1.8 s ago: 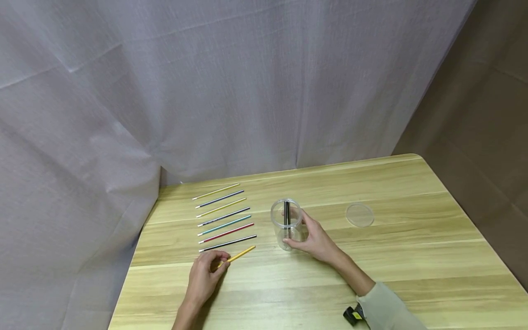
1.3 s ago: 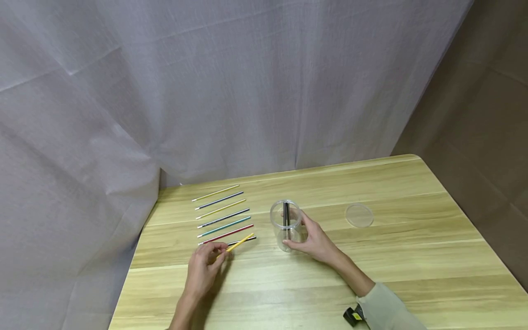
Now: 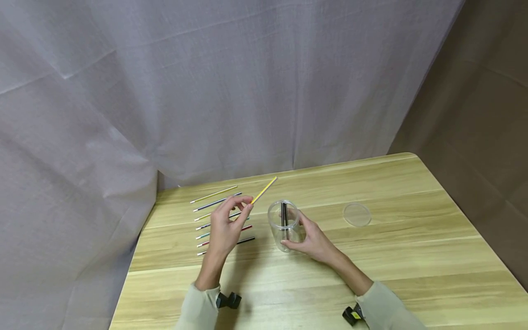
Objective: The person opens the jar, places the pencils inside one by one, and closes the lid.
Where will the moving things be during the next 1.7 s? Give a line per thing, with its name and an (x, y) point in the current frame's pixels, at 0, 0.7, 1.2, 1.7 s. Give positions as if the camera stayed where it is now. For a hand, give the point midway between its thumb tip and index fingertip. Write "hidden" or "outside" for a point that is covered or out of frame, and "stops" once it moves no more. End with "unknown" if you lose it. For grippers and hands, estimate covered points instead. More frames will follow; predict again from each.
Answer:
yellow pencil: (255, 200) (263, 184) (266, 180) (272, 185)
left hand: (261, 202) (270, 186) (274, 181) (279, 185)

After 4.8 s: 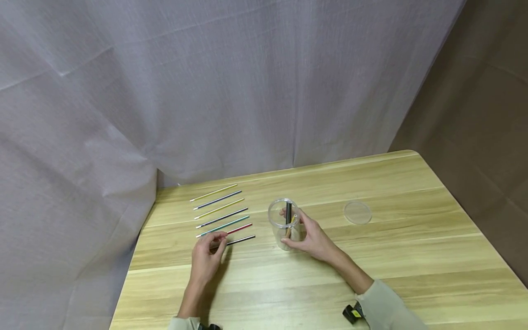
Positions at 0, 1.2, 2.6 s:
black striped pencil: (228, 244) (228, 245) (233, 229)

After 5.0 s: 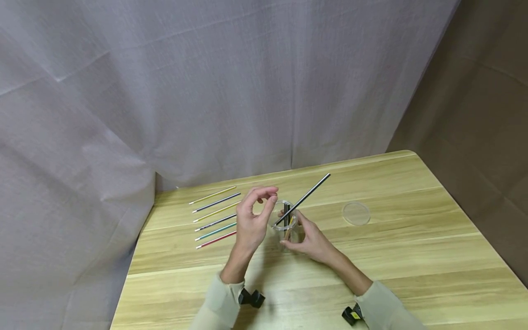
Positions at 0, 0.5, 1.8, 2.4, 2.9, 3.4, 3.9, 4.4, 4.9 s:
black striped pencil: (302, 199) (302, 199) (292, 193) hidden hidden hidden hidden hidden hidden
left hand: (285, 194) (298, 198) (298, 194) (294, 196) (291, 197) (288, 214) (296, 222) (296, 223) (279, 218)

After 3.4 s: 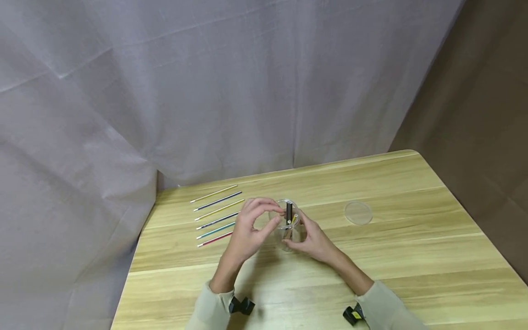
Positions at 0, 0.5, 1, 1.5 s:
left hand: (290, 213) (298, 221) (297, 222) (280, 217)

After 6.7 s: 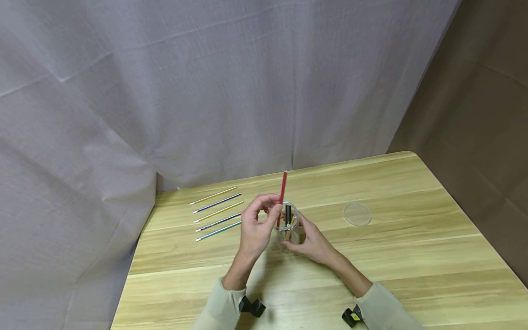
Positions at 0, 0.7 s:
red pencil: (281, 199) (284, 221)

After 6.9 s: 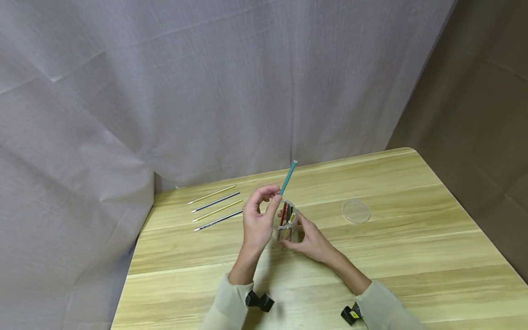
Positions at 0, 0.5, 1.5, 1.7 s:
teal pencil: (282, 191) (284, 197) (281, 221) (281, 221)
left hand: (289, 192) (287, 198) (287, 199) (280, 197)

